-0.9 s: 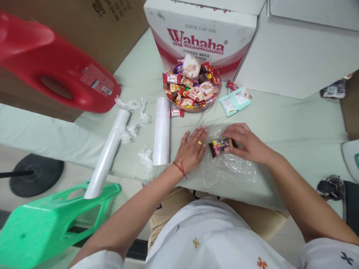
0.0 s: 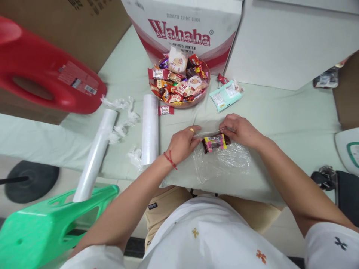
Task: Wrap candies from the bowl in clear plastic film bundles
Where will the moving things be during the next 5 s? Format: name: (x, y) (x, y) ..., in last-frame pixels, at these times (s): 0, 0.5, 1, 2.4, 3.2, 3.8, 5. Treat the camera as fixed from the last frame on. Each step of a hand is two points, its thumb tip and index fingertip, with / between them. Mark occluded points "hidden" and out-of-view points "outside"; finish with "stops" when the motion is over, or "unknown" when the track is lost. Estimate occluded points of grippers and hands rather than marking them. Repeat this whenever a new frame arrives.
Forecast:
clear plastic film sheet: (221, 155) (221, 156) (217, 156) (217, 147) (215, 144) (209, 149) (220, 147)
brown candy packet with yellow and pink label: (216, 143) (215, 143) (216, 145) (216, 144) (215, 144) (214, 145) (218, 151)
left hand: (199, 137)/(200, 132) (197, 150)/(198, 153) (183, 167)/(193, 162) (194, 151)/(194, 156) (186, 153)/(194, 146) (187, 165)/(200, 150) (211, 154)/(208, 154)
right hand: (222, 130)/(220, 132) (230, 135)/(227, 138) (245, 153)/(237, 148) (242, 143)/(239, 144) (240, 127)/(236, 121) (227, 145)/(220, 134) (223, 159)/(225, 157)

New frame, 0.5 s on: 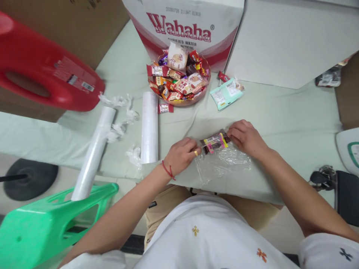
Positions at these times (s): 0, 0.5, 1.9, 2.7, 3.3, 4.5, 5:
clear plastic film sheet: (221, 155) (217, 155) (217, 146) (215, 144) (209, 148) (220, 147) (222, 144)
brown candy packet with yellow and pink label: (215, 142) (216, 144) (216, 144) (215, 143) (214, 144) (219, 150) (220, 149)
left hand: (197, 149)/(198, 152) (182, 166)/(193, 161) (194, 150)/(194, 155) (186, 152)/(194, 144) (187, 164)/(200, 149) (211, 153)/(208, 153) (215, 163)/(223, 160)
right hand: (231, 134)/(228, 137) (245, 152)/(238, 148) (242, 142)/(240, 143) (241, 126)/(237, 120) (227, 144)/(221, 133) (224, 158)/(225, 156) (236, 134)/(237, 131)

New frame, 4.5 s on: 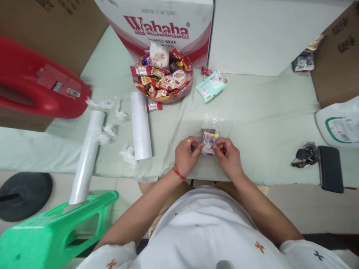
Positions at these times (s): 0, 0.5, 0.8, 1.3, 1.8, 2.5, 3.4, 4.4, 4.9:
clear plastic film sheet: (210, 137) (211, 133) (210, 136) (204, 138) (210, 140) (209, 143) (214, 140) (306, 76) (303, 65)
brown candy packet with yellow and pink label: (209, 140) (210, 138) (210, 139) (204, 140) (210, 140) (209, 143) (214, 140) (306, 76) (303, 65)
left hand: (202, 144)/(199, 144) (206, 152)/(213, 148) (205, 151)/(214, 148) (204, 149)/(212, 150) (205, 150)/(209, 148) (206, 164)/(203, 142) (210, 140)/(212, 137) (199, 159)/(197, 158) (146, 148)/(129, 141)
right hand: (214, 147)/(216, 145) (222, 123)/(224, 121) (207, 121)/(209, 117) (205, 139)/(205, 144) (212, 158)/(203, 149) (211, 163)/(212, 143) (222, 146)/(218, 131) (337, 86)/(343, 83) (239, 162)/(235, 160)

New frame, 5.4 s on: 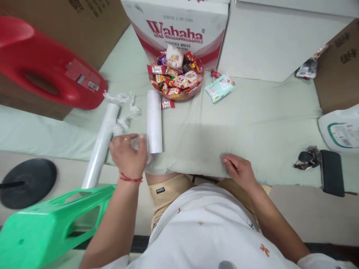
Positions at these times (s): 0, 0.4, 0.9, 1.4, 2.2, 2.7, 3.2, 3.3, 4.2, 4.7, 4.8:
clear plastic film piece: (117, 129) (143, 138) (191, 154) (205, 151) (208, 154) (205, 166) (206, 160) (209, 161) (219, 161) (232, 160) (238, 157)
left hand: (143, 136)/(138, 134) (124, 119)/(119, 118) (197, 153)/(189, 151) (201, 147)/(198, 150) (195, 146)/(189, 150) (196, 143)/(193, 146) (202, 146)/(198, 149) (204, 146)/(200, 149) (221, 165)/(217, 169) (214, 160)/(212, 168) (209, 156)/(206, 164)
right hand: (226, 162)/(221, 160) (227, 162)/(221, 160) (219, 158)/(213, 149) (220, 153)/(220, 154) (229, 163)/(226, 162) (239, 161)/(234, 158) (229, 147)/(225, 153) (228, 150)/(223, 152) (237, 153)/(234, 151) (241, 151)/(242, 155) (248, 150)/(250, 154)

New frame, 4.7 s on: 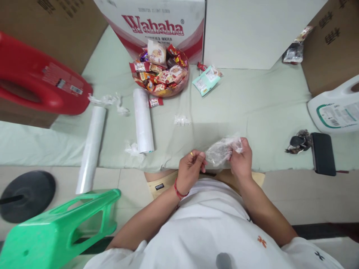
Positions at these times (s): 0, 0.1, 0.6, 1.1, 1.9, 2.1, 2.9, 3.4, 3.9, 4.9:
clear plastic film piece: (222, 150) (229, 147) (224, 152) (210, 145) (220, 151) (219, 154) (221, 150) (216, 147) (212, 144) (210, 146)
left hand: (205, 152)/(204, 160) (199, 149)/(198, 157) (225, 146)/(218, 144) (199, 134)/(200, 144) (200, 139)/(206, 150) (202, 135)/(212, 145) (221, 152)/(216, 156) (212, 145)/(213, 147) (208, 140)/(209, 143) (189, 132)/(189, 140)
right hand: (231, 141)/(234, 145) (239, 139)/(241, 143) (237, 143)/(236, 149) (242, 144)/(240, 148) (232, 136)/(228, 142) (230, 138)/(228, 145) (230, 138)/(229, 141) (218, 143)/(218, 145) (217, 142)/(216, 145) (228, 139)/(229, 143)

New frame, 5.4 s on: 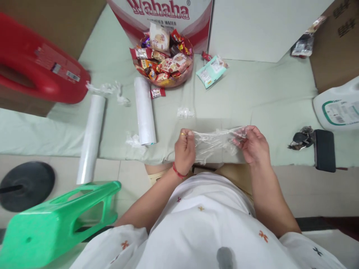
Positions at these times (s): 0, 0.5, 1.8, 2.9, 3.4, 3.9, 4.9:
clear plastic film piece: (217, 143) (216, 146) (216, 143) (216, 137) (217, 136) (225, 139) (224, 141)
left hand: (189, 131)/(192, 139) (201, 140)/(195, 132) (190, 122)/(190, 127) (188, 119)/(189, 120) (189, 119)/(188, 118) (212, 130)/(218, 125) (208, 129)/(211, 117)
right hand: (244, 126)/(245, 131) (239, 132)/(235, 135) (242, 134)/(239, 139) (238, 117)/(239, 121) (240, 110)/(238, 114) (256, 112)/(250, 118) (250, 152)/(251, 156)

